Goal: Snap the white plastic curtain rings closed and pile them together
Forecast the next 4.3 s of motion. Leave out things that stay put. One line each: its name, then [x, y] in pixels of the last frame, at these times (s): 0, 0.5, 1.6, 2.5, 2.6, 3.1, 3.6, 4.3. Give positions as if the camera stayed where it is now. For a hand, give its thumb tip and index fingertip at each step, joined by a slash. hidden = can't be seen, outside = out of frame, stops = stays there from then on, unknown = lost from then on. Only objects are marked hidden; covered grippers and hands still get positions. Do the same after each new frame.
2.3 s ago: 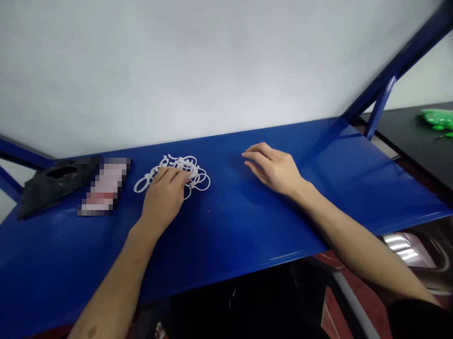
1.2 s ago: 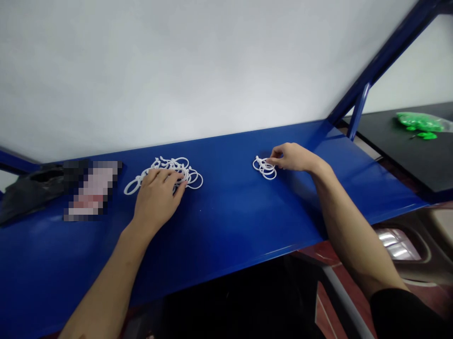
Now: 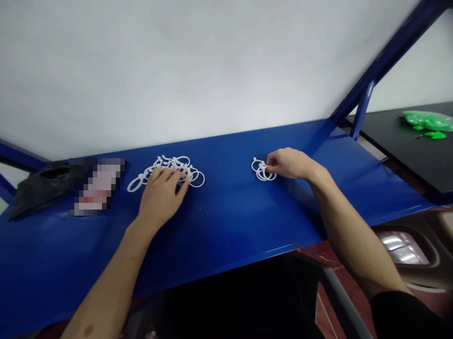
small bunch of white curtain rings: [263, 169] [258, 164] [228, 192] [223, 192] [224, 192] [219, 191] [214, 190] [216, 182]
left hand: [189, 180]/[188, 176] [189, 180]/[189, 172] [224, 199]/[221, 192] [225, 201]/[221, 198] [225, 202]/[221, 199] [220, 198]/[216, 199] [218, 203]/[213, 207] [217, 195]/[214, 197]
right hand: [267, 168]/[269, 169] [261, 161]/[262, 162] [232, 186]/[233, 189] [227, 186]/[224, 189] [226, 187]/[223, 182] [225, 200]/[226, 199] [222, 204]/[223, 204] [222, 192]/[226, 197]

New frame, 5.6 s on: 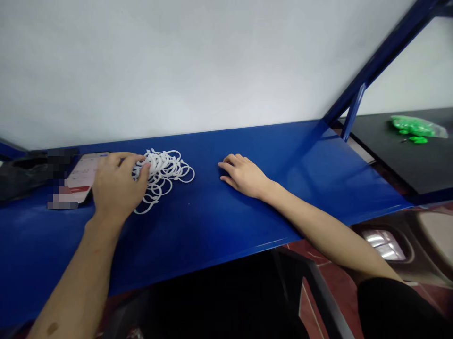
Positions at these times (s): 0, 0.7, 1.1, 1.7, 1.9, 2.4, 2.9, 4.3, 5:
heap of white curtain rings: [160, 172] [164, 171] [169, 170] [169, 171] [168, 170] [166, 165] [162, 164] [152, 164] [152, 164]
left hand: [151, 163]/[146, 157] [181, 179]/[163, 152] [184, 180]/[178, 157] [181, 179]/[161, 156] [182, 178]/[162, 152] [189, 183]/[171, 152] [188, 182]/[178, 158] [147, 186]/[149, 172] [180, 208]/[175, 201]
right hand: [222, 177]/[219, 167] [222, 178]/[219, 168] [222, 178]/[219, 168] [222, 179]/[220, 170] [223, 180]/[219, 170] [223, 178]/[219, 169] [233, 164]/[236, 154] [234, 164]/[234, 156] [230, 169]/[227, 161]

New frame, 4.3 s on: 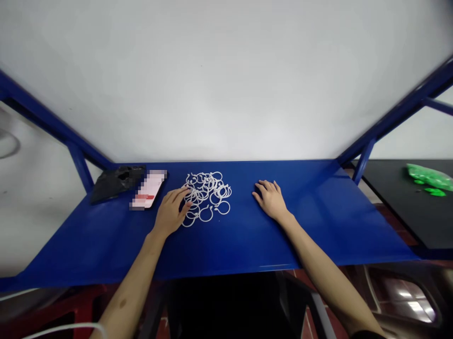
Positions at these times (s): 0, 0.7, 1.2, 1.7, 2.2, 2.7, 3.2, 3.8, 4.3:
white plastic curtain ring: [223, 208] [223, 208] [233, 209] [237, 200] [241, 197] [249, 190] [242, 194] [237, 204] [239, 201]
left hand: [191, 202]/[191, 191] [211, 223]/[209, 218] [209, 223]/[212, 221] [215, 212]/[217, 208] [224, 213]/[225, 214] [240, 206]/[240, 210] [235, 202]/[233, 196] [233, 202]/[236, 209] [236, 203]/[237, 202]
right hand: [254, 192]/[254, 185] [251, 197]/[249, 190] [235, 216]/[235, 216] [239, 209]/[238, 209] [242, 205]/[241, 206] [250, 198]/[247, 198] [245, 204]/[242, 204] [243, 207]/[239, 205] [246, 203]/[241, 202]

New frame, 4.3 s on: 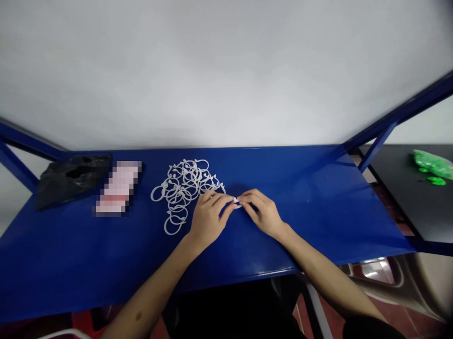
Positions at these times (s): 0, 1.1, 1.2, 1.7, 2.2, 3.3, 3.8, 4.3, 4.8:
white plastic curtain ring: [236, 202] [258, 189] stops
white plastic curtain ring: hidden [236, 204] [236, 204] [234, 212] [263, 185] [267, 187] stops
white plastic curtain ring: hidden hidden hidden [218, 193] [220, 195] [236, 210] [247, 197] [264, 187] [262, 187]
white plastic curtain ring: hidden hidden hidden hidden hidden [209, 191] [218, 195] [227, 199] [236, 203]
left hand: [232, 203]/[234, 201] [229, 202]/[229, 204] [230, 201]/[231, 201] [230, 207]/[231, 213] [221, 202]/[222, 202] [230, 205]/[233, 209] [220, 196]/[225, 185] [224, 196]/[222, 194] [231, 201]/[229, 198]
right hand: [244, 203]/[239, 202] [241, 203]/[240, 200] [242, 203]/[240, 200] [240, 215]/[234, 214] [263, 183]/[262, 177] [243, 210]/[237, 214] [251, 193]/[248, 192] [261, 186]/[259, 181] [240, 207]/[240, 201]

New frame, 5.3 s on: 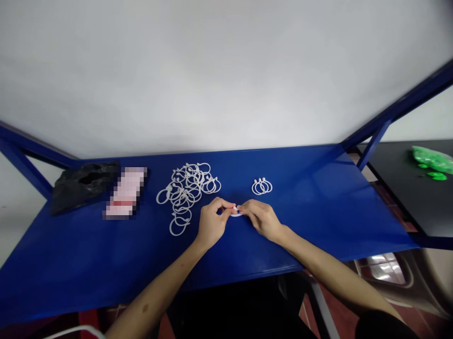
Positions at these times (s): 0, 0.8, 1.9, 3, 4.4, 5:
white plastic curtain ring: [236, 211] [263, 184] [265, 186] hidden hidden hidden
white plastic curtain ring: hidden [226, 191] [237, 212] [265, 187] hidden hidden
white plastic curtain ring: hidden hidden [219, 189] [237, 200] [266, 183] hidden
white plastic curtain ring: hidden hidden [216, 192] [216, 192] [222, 192] [238, 200]
left hand: [233, 206]/[235, 209] [228, 200]/[228, 200] [236, 210]/[238, 215] [241, 212]/[243, 211] [223, 199]/[223, 198] [240, 211]/[243, 210]
right hand: [246, 212]/[239, 215] [252, 195]/[250, 186] [247, 213]/[241, 217] [243, 204]/[240, 200] [267, 180]/[265, 177] [243, 202]/[240, 196]

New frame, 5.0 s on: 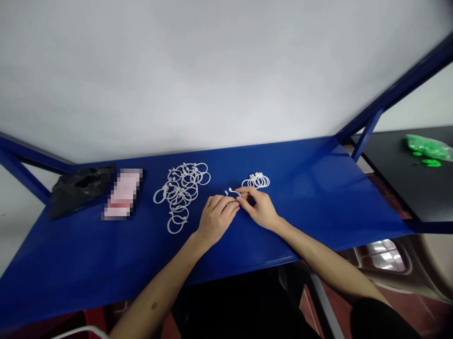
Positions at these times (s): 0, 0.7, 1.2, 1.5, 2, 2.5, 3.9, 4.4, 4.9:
white plastic curtain ring: [232, 195] [232, 202] [233, 203] [232, 206] [267, 176] hidden hidden hidden hidden
white plastic curtain ring: hidden hidden hidden hidden hidden [233, 192] [243, 190] [243, 185] [243, 185]
white plastic curtain ring: hidden hidden hidden hidden hidden [200, 180] [200, 180] [211, 185] [231, 195]
left hand: [236, 207]/[239, 205] [232, 201]/[232, 209] [229, 201]/[230, 208] [227, 202]/[230, 209] [208, 188]/[206, 186] [232, 201]/[233, 200] [220, 193]/[221, 187] [214, 190]/[214, 191] [234, 204]/[235, 202]
right hand: [239, 198]/[236, 192] [241, 204]/[237, 205] [241, 206]/[237, 207] [239, 208]/[234, 210] [266, 174]/[264, 173] [247, 192]/[245, 184] [247, 190]/[242, 186] [254, 182]/[250, 175] [239, 198]/[237, 194]

